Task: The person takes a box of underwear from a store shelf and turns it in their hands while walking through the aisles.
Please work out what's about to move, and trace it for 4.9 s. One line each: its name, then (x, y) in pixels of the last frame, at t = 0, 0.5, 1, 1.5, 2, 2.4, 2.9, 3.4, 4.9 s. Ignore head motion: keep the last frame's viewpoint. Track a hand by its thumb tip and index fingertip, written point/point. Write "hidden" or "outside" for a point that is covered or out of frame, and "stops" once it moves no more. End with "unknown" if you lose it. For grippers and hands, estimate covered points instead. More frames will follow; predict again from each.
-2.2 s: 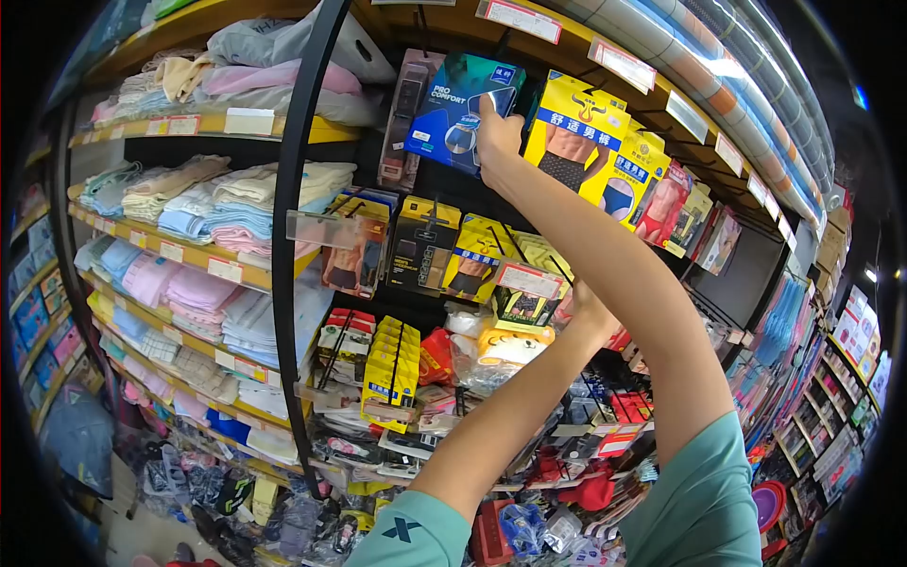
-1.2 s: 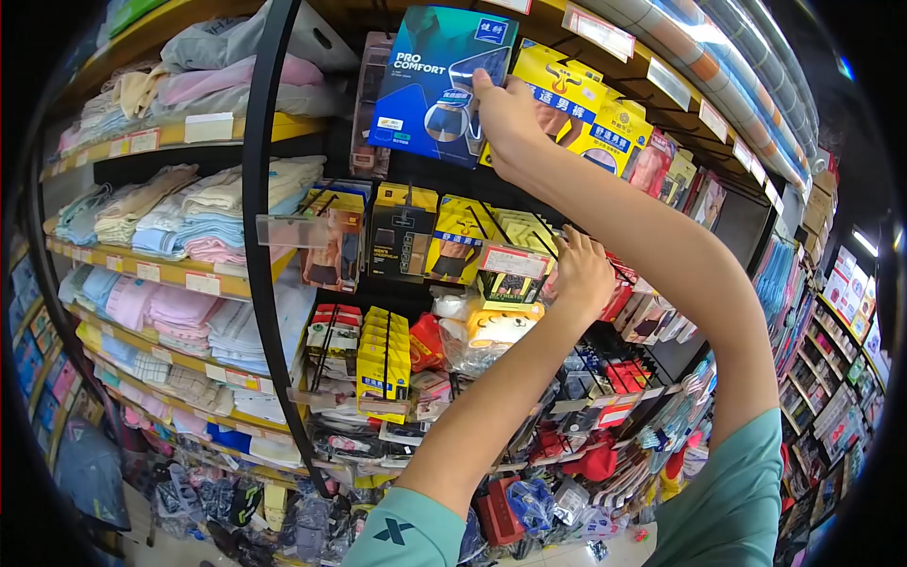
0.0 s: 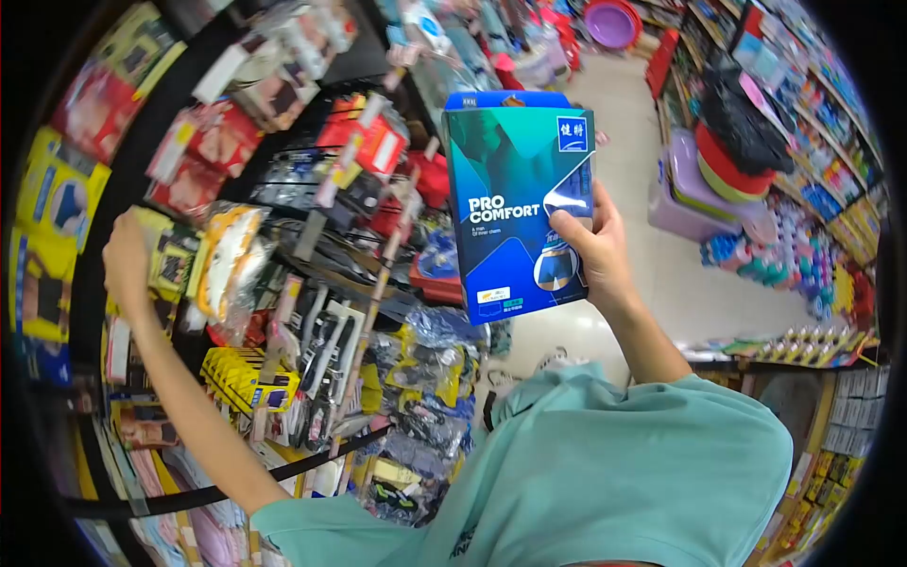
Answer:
blue and teal Pro Comfort underwear box: (522, 210) (689, 259) (693, 242) (656, 128) (657, 89) (670, 50) (661, 33) (664, 0) outside
left hand: (130, 215)/(131, 217) (233, 206)/(237, 192) (662, 239)/(649, 210) (633, 154)/(630, 151) (634, 95)/(636, 99) (655, 69)/(650, 67) (659, 44)/(648, 35) (654, 17)/(645, 5) outside
right hand: (553, 213)/(561, 180) (690, 278)/(712, 257) (693, 262)/(724, 243) (678, 127)/(683, 128) (663, 102)/(660, 116) (679, 56)/(676, 68) (670, 38)/(670, 48) outside/(669, 6) outside

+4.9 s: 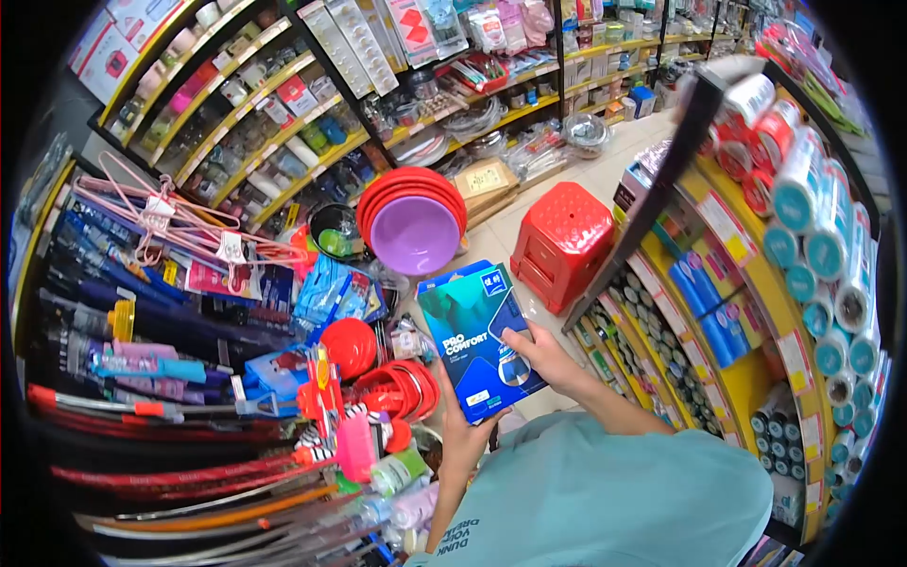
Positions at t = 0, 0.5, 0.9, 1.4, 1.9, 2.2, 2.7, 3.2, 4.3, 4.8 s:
blue and teal Pro Comfort underwear box: (482, 342) (399, 209) (411, 156) (471, 112) (493, 153) (491, 197) (536, 399) (556, 461) (644, 509) (641, 565)
left hand: (510, 408)/(441, 364) (391, 271)/(366, 232) (409, 200)/(400, 187) (445, 153)/(450, 150) (439, 164)/(451, 161) (435, 194)/(450, 193) (451, 268)/(456, 265) (479, 301)/(481, 295) (579, 337)/(578, 324) (621, 436)/(623, 424)
right hand: (507, 333)/(498, 327) (413, 197)/(419, 205) (423, 144)/(424, 155) (485, 103)/(485, 114) (501, 158)/(504, 165) (489, 204)/(501, 209) (519, 421)/(534, 419) (543, 483)/(552, 473) (632, 529)/(630, 520) outside

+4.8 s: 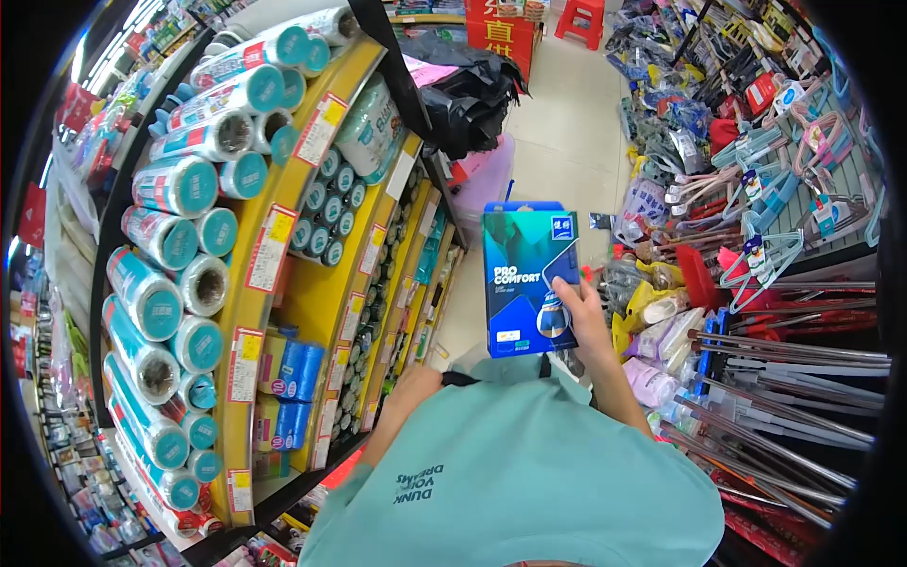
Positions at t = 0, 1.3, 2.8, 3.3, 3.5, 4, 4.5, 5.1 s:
blue and teal Pro Comfort underwear box: (531, 279) (615, 357) (561, 418) (552, 424) (552, 426) (547, 419) (551, 417) (554, 425)
left hand: (443, 388)/(433, 388) (508, 315)/(514, 313) (484, 345)/(488, 340) (489, 346)/(495, 343) (487, 351)/(494, 349) (488, 348)/(497, 348) (494, 344)/(501, 340) (508, 349)/(514, 345)
right hand: (558, 281)/(549, 277) (618, 381)/(615, 378) (557, 441)/(557, 431) (545, 445)/(546, 439) stops

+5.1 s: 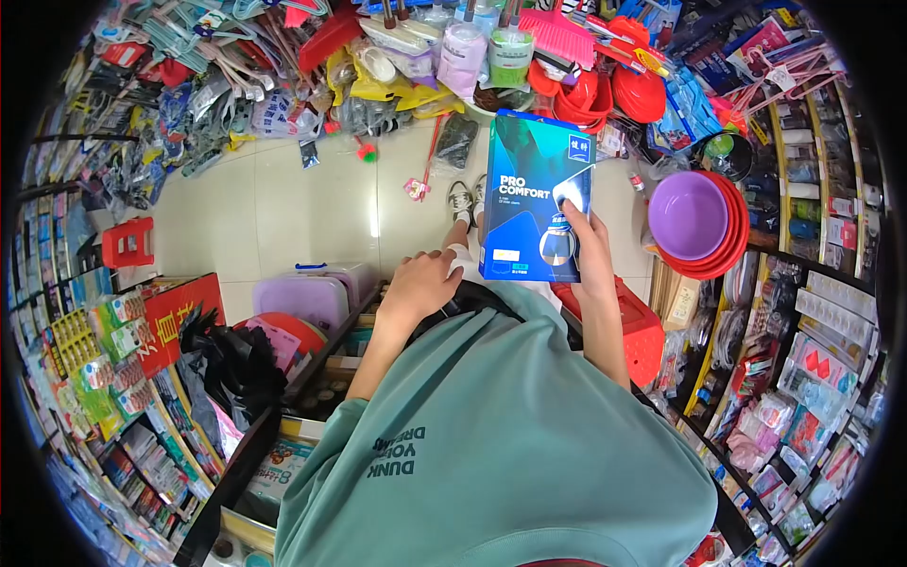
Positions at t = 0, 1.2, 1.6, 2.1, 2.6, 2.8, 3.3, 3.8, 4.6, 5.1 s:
blue and teal Pro Comfort underwear box: (537, 197) (533, 201) (551, 198) (574, 188) (590, 194) (589, 193) (584, 195) (584, 195) (574, 201) (569, 202)
left hand: (458, 271)/(451, 260) (480, 268)/(478, 265) (400, 300)/(403, 304) (408, 330)/(411, 335) (423, 316)/(422, 327) (413, 293)/(409, 306) (446, 268)/(448, 268) (511, 265)/(512, 272) (503, 262)/(500, 279) (484, 268)/(489, 282)
right hand: (571, 204)/(558, 201) (564, 204)/(553, 202) (582, 202)/(571, 201) (604, 193)/(592, 193) (619, 201)/(605, 198) (620, 201)/(606, 198) (614, 201)/(601, 201) (616, 202)/(602, 200) (605, 204)/(593, 203) (600, 204)/(588, 204)

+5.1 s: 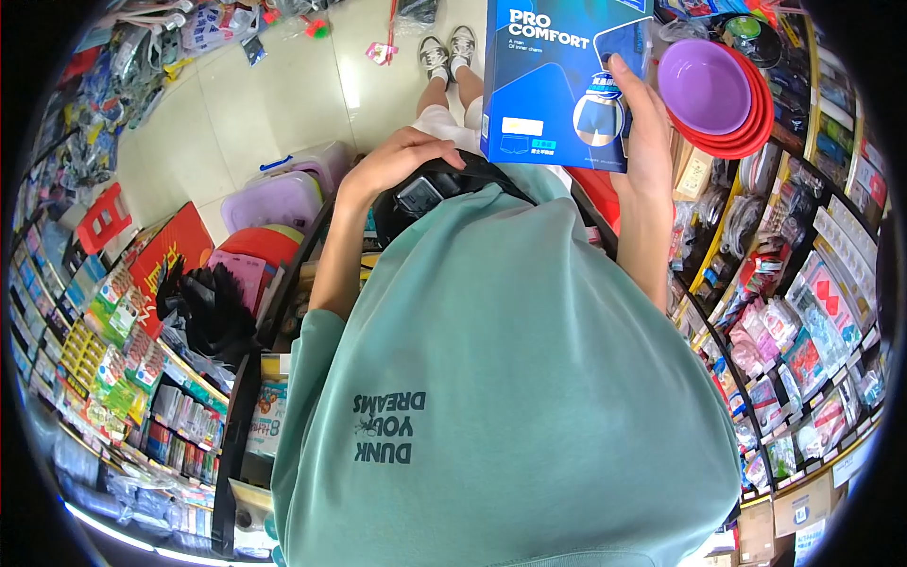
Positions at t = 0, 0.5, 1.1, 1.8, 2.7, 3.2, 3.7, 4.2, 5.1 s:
blue and teal Pro Comfort underwear box: (565, 55) (563, 57) (566, 56) (551, 58) (474, 70) (453, 46) (410, 41) (398, 40) (465, 11)
left hand: (447, 148)/(458, 164) (415, 226)/(401, 227) (391, 281)/(381, 282) (371, 246)/(362, 250) (445, 114)/(444, 90) (409, 105)/(417, 70) (368, 108)/(380, 66) (354, 108)/(367, 63) (349, 48)/(419, 32)
right hand: (619, 63)/(597, 61) (617, 61)/(595, 62) (622, 65)/(599, 63) (605, 64)/(583, 62) (546, 71)/(512, 60) (575, 87)/(523, 73) (510, 95)/(483, 55) (498, 96)/(474, 50) (554, 82)/(529, 43)

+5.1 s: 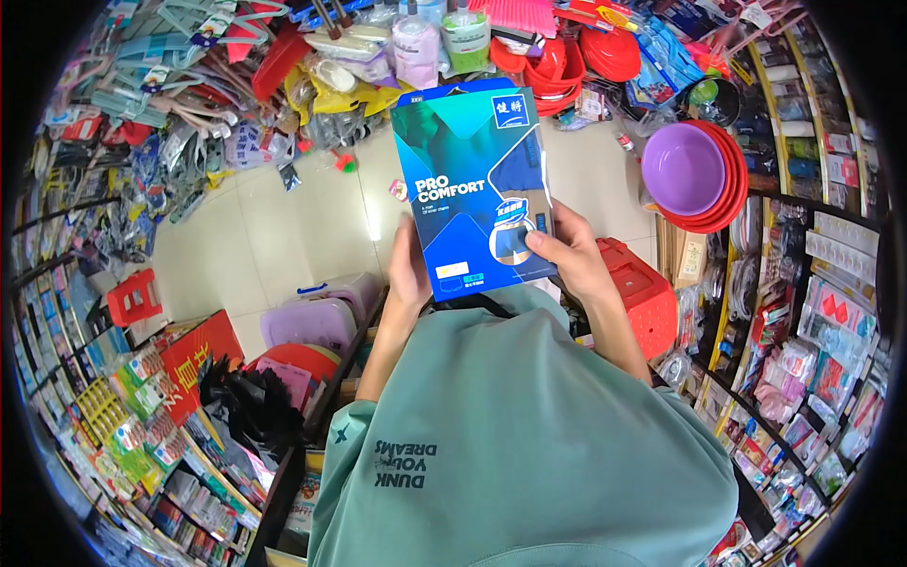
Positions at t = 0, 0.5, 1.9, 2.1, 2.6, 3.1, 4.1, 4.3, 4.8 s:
blue and teal Pro Comfort underwear box: (473, 190) (474, 187) (213, 163) (166, 227) (171, 386) (230, 435) (247, 474) (239, 458) (149, 347)
left hand: (404, 217)/(445, 203) (502, 297)/(506, 275) (449, 261)/(446, 253) (427, 266)/(425, 269) (397, 286)/(406, 290) (471, 274)/(486, 267) (490, 334)/(511, 305) (476, 339)/(491, 329) (185, 403)/(192, 370)
right hand: (530, 236)/(515, 207) (534, 236)/(520, 200) (291, 138)/(266, 130) (217, 194)/(206, 183) (167, 346)/(172, 340) (204, 388)/(217, 394) (229, 451)/(233, 441) (223, 434)/(228, 425) (140, 321)/(148, 319)

